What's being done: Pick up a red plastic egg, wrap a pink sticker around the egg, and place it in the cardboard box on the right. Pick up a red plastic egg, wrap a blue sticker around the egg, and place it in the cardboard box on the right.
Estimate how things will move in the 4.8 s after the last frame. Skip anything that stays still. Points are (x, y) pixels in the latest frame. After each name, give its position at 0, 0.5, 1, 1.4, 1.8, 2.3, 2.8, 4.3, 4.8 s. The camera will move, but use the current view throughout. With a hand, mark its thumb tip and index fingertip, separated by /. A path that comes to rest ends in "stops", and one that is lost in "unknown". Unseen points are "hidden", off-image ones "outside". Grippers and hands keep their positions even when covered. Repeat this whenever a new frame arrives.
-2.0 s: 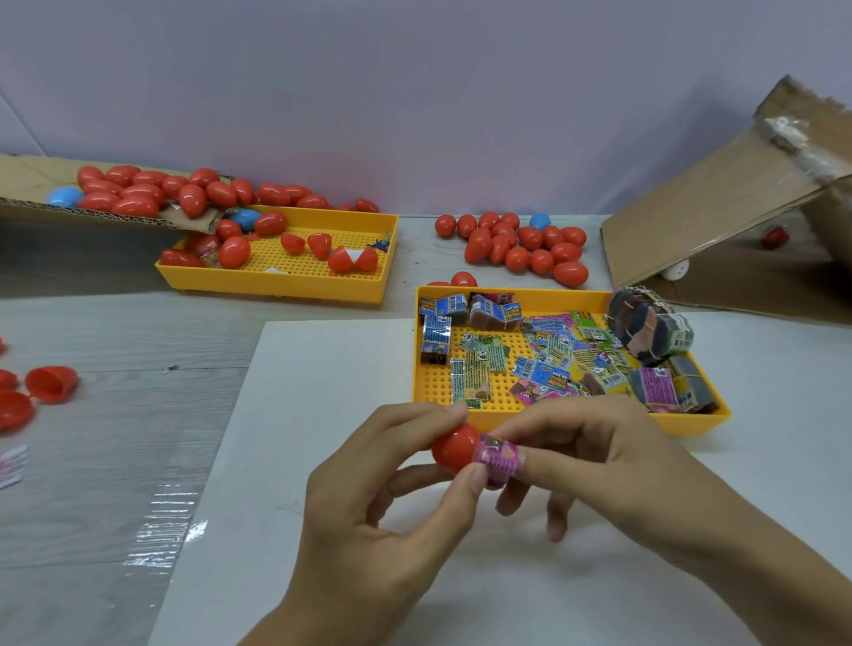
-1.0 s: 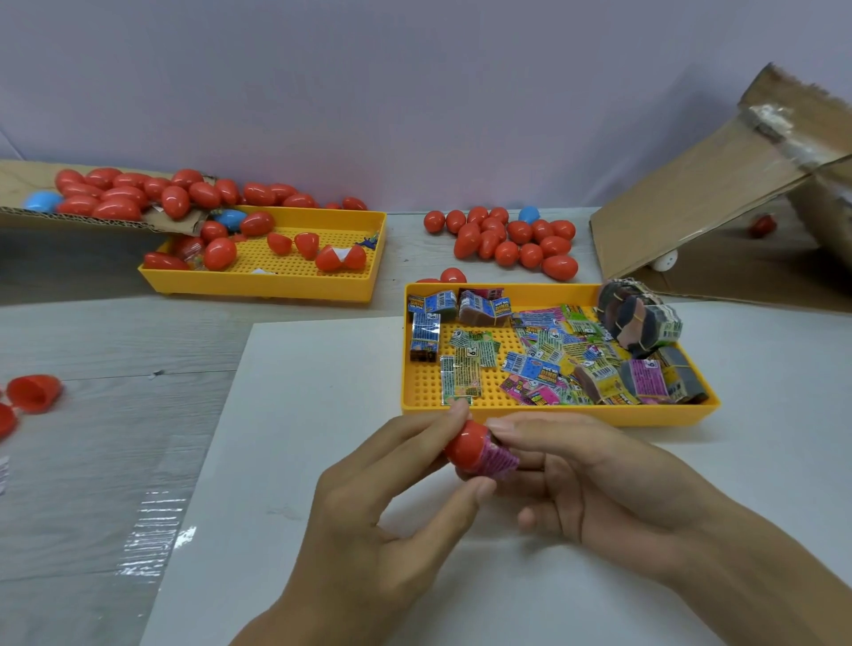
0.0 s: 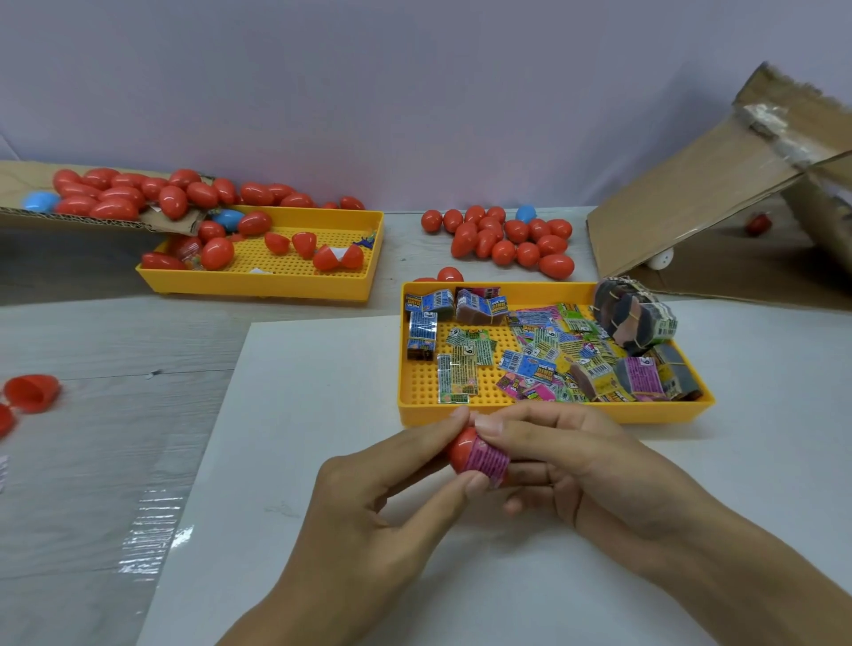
red plastic egg: (471, 453) (462, 443) (446, 425) (443, 426) (760, 135) hidden hidden hidden hidden
pink sticker sleeve: (487, 461) (464, 444) (454, 425) (454, 424) (767, 134) hidden hidden hidden hidden
red plastic egg: (217, 254) (217, 254) (217, 254) (217, 254) (217, 254) (217, 254) (217, 254) (471, 375) (482, 412)
left hand: (475, 480)/(467, 398) (442, 447)/(454, 422) (457, 454)/(440, 394) (449, 461)/(440, 395) (448, 474)/(447, 430) (454, 478)/(450, 459) (444, 428)/(433, 431) (491, 417)/(454, 327) (489, 448)/(440, 335)
right hand: (483, 433)/(461, 439) (448, 484)/(453, 398) (466, 456)/(453, 403) (461, 443)/(459, 397) (786, 149)/(805, 97) outside/(791, 169) (465, 426)/(458, 458) (538, 367)/(495, 392) (502, 386)/(490, 422)

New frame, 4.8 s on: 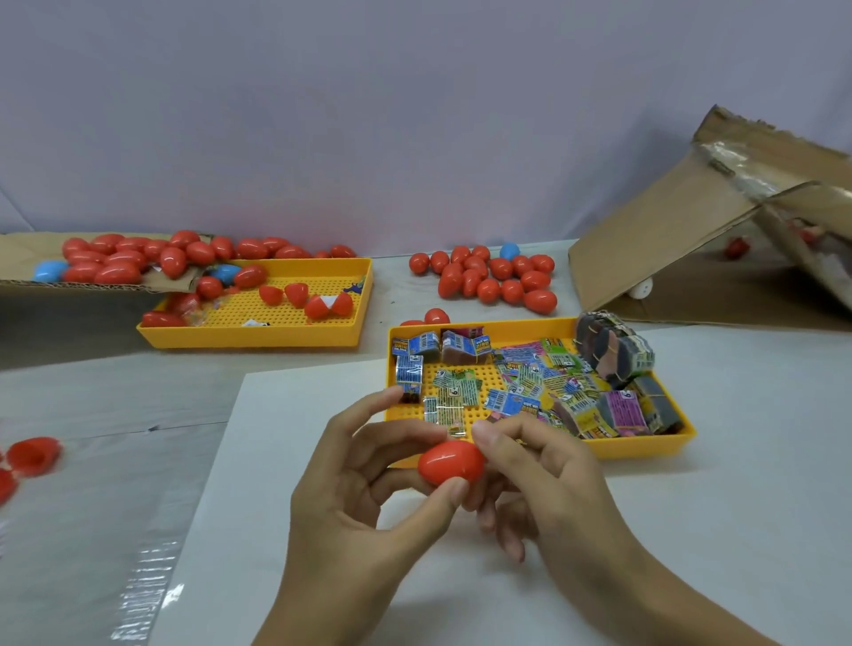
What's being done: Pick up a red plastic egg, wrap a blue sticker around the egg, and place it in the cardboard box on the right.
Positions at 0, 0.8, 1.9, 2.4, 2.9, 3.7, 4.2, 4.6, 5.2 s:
red plastic egg: (451, 464) (442, 449) (447, 457) (439, 457) (450, 466) (396, 488) (387, 492) (394, 496) (403, 509)
blue sticker sleeve: (511, 404) (511, 404) (511, 404) (511, 404) (511, 403) (472, 441) (462, 448) (458, 468) (451, 488)
green and yellow sticker sleeve: hidden hidden hidden hidden hidden (470, 475) (460, 482) (459, 502) (448, 520)
left hand: (464, 497)/(412, 387) (429, 452)/(435, 429) (450, 483)/(432, 429) (455, 476)/(437, 429) (468, 490)/(448, 436) (431, 459)/(460, 454) (443, 465)/(423, 460) (458, 469)/(463, 456) (447, 482)/(464, 503)
right hand: (472, 435)/(467, 469) (462, 460)/(442, 442) (473, 453)/(466, 413) (519, 400)/(521, 382) (506, 416)/(528, 411) (473, 465)/(498, 483) (471, 484)/(473, 476) (468, 488)/(476, 501) (476, 485)/(450, 454)

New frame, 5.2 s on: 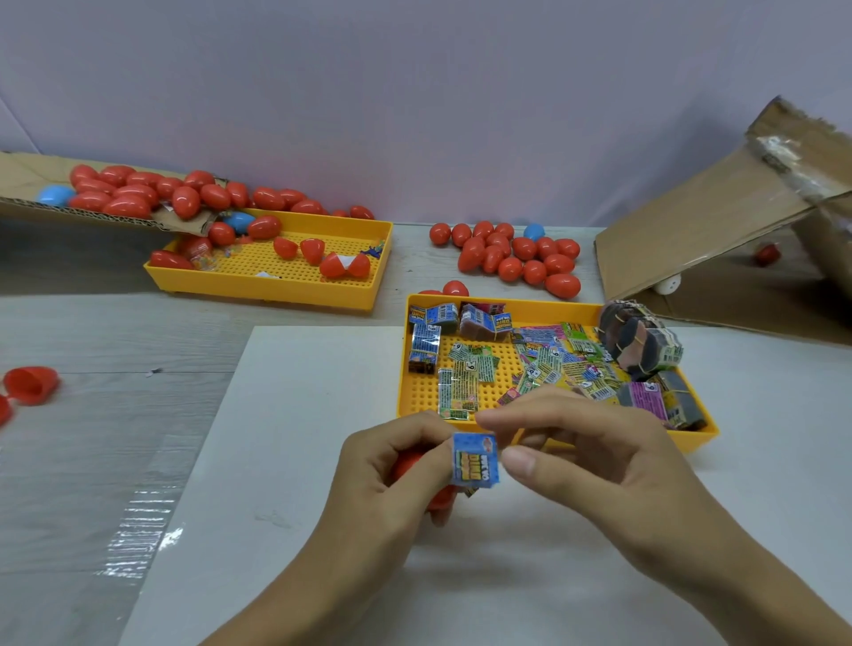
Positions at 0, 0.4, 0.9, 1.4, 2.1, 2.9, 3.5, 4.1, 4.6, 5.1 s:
red plastic egg: (419, 476) (426, 483) (419, 473) (431, 488) (422, 480) (439, 441) (451, 430) (461, 443) (465, 435) (456, 419)
blue sticker sleeve: (475, 459) (486, 474) (497, 454) (505, 454) (500, 450) (493, 453) (495, 458) (506, 455) (505, 450) (497, 439)
left hand: (471, 453)/(483, 476) (480, 456)/(490, 488) (493, 463)/(486, 469) (503, 479)/(487, 489) (494, 465)/(496, 478) (471, 456)/(475, 414) (473, 451)/(485, 387) (486, 461)/(488, 383) (481, 456)/(478, 388) (464, 439)/(462, 366)
right hand: (501, 459)/(476, 425) (497, 465)/(471, 444) (494, 454)/(490, 456) (507, 437)/(486, 414) (511, 433)/(489, 404) (498, 439)/(478, 424) (508, 438)/(485, 435) (514, 437)/(494, 433) (509, 434)/(497, 426) (530, 423)/(479, 433)

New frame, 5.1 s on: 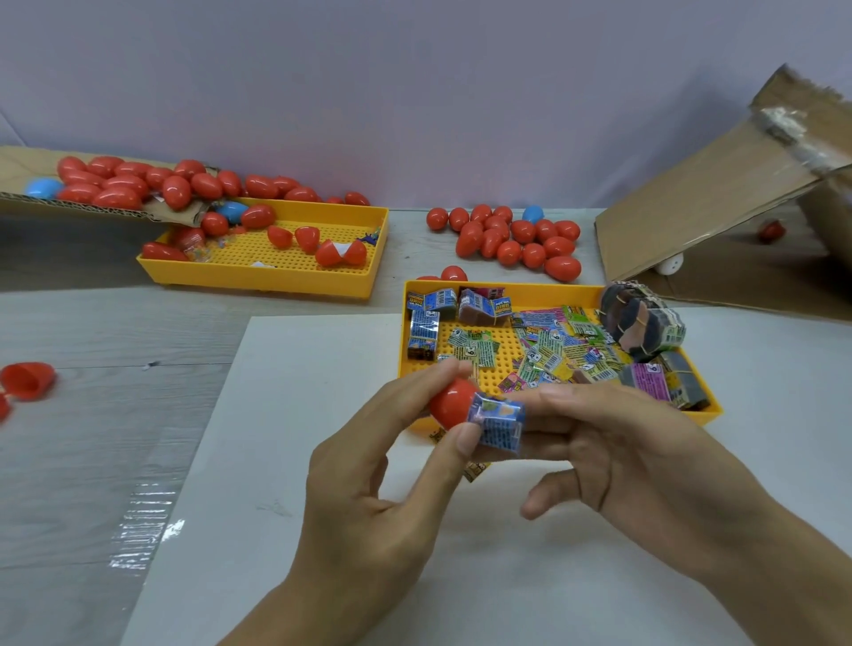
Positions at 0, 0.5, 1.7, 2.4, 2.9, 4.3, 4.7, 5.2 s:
red plastic egg: (455, 404) (473, 416) (465, 415) (490, 428) (460, 410) (479, 440) (469, 426) (460, 427)
blue sticker sleeve: (497, 422) (514, 436) (505, 426) (519, 445) (495, 412) (506, 422) (506, 417) (494, 421)
green and yellow sticker sleeve: (473, 468) (450, 443) (445, 439) (462, 455) (474, 462) hidden hidden hidden
left hand: (463, 424)/(460, 350) (484, 443)/(471, 376) (480, 440)/(462, 373) (494, 455)/(476, 388) (477, 437)/(462, 373) (504, 468)/(480, 413) (490, 454)/(479, 389) (484, 448)/(475, 380)
right hand: (531, 405)/(479, 417) (509, 423)/(473, 424) (526, 395)/(474, 430) (510, 415)/(484, 416) (506, 411)/(510, 415) (504, 445)/(497, 435) (501, 455)/(498, 433) (514, 444)/(488, 428)

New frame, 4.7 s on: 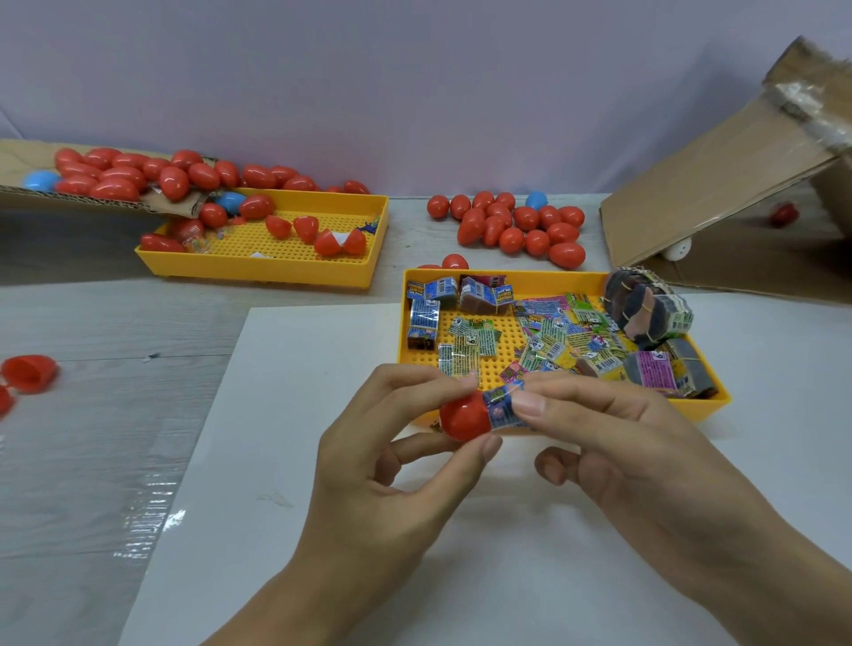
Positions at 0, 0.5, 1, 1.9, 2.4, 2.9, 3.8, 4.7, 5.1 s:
red plastic egg: (467, 416) (458, 417) (469, 423) (490, 422) (498, 426) (507, 431) (473, 429) (476, 407) (545, 347)
blue sticker sleeve: (505, 406) (492, 410) (506, 420) (521, 441) (528, 437) (525, 439) (486, 428) (476, 406) (542, 345)
left hand: (488, 444)/(477, 378) (482, 438)/(473, 369) (486, 439)/(478, 367) (499, 451)/(485, 386) (502, 456)/(485, 378) (503, 456)/(495, 379) (493, 449)/(485, 388) (479, 436)/(460, 351) (472, 446)/(451, 372)
right hand: (499, 444)/(497, 423) (512, 433)/(486, 417) (527, 405)/(520, 424) (520, 422)/(494, 414) (518, 407)/(489, 413) (519, 404)/(488, 408) (513, 407)/(506, 421) (500, 426)/(490, 379) (567, 378)/(579, 334)

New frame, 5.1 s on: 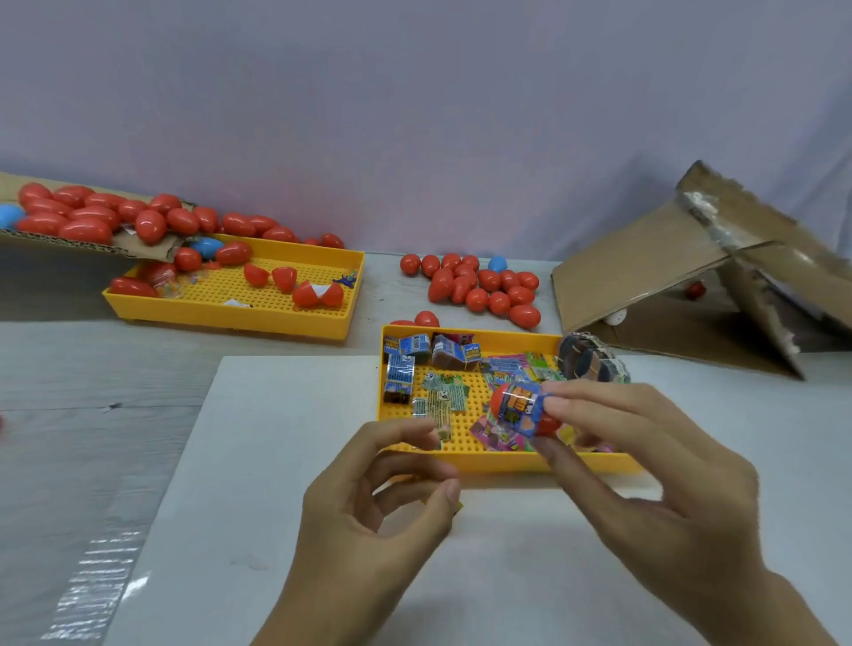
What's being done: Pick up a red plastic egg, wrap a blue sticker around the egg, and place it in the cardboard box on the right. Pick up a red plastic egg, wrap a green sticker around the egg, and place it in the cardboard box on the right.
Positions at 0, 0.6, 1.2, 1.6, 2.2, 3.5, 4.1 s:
red plastic egg: (477, 301) (477, 301) (481, 294) (488, 291) (427, 447) (459, 467) (455, 460)
left hand: (460, 499)/(441, 429) (465, 520)/(457, 457) (456, 469)/(450, 457) (454, 473)/(447, 463) (447, 464)/(446, 415) (481, 489)/(467, 426) (442, 463)/(449, 434)
right hand: (542, 436)/(553, 400) outside/(846, 180) (485, 303)/(472, 287) (489, 291)/(488, 280) (455, 421)/(439, 476) (478, 439)/(470, 510) (465, 492)/(462, 437)

